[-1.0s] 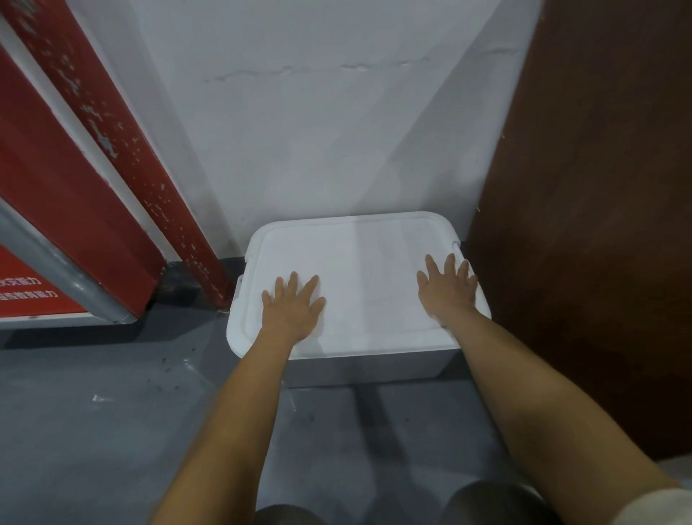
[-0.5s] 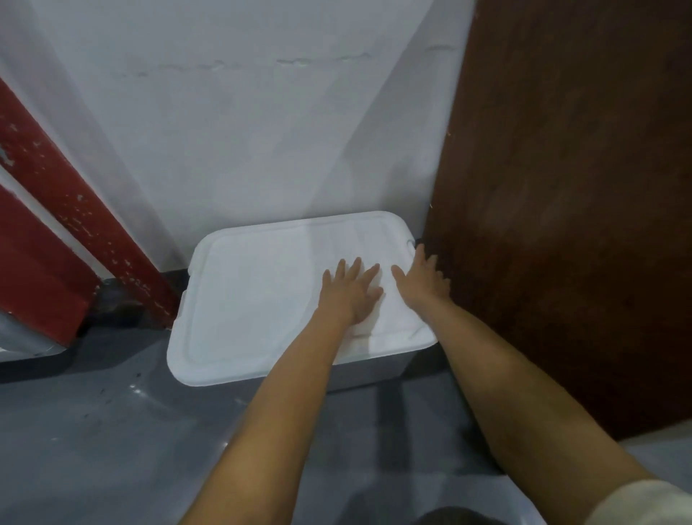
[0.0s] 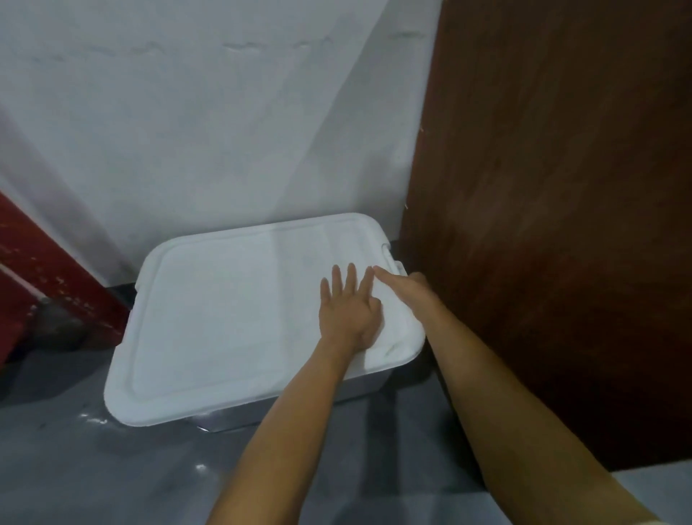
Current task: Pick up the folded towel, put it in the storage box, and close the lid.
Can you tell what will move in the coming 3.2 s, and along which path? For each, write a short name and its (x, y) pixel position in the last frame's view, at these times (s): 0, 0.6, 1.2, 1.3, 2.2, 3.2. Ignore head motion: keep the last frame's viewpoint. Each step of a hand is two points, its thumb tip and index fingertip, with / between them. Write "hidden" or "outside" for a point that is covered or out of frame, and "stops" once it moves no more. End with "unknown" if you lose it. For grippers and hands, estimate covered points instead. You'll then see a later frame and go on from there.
clear plastic box latch: hidden hidden hidden hidden (125, 328) (131, 306)
left hand: (380, 293)/(368, 265) (384, 291)/(368, 263) (325, 293)/(314, 269) (305, 295)/(293, 272) (136, 317)/(130, 347) (137, 321)/(127, 324)
right hand: (375, 268)/(392, 278) (385, 271)/(397, 261) (353, 282)/(358, 253) (319, 282)/(326, 255) (146, 321)/(147, 293) (141, 323)/(144, 292)

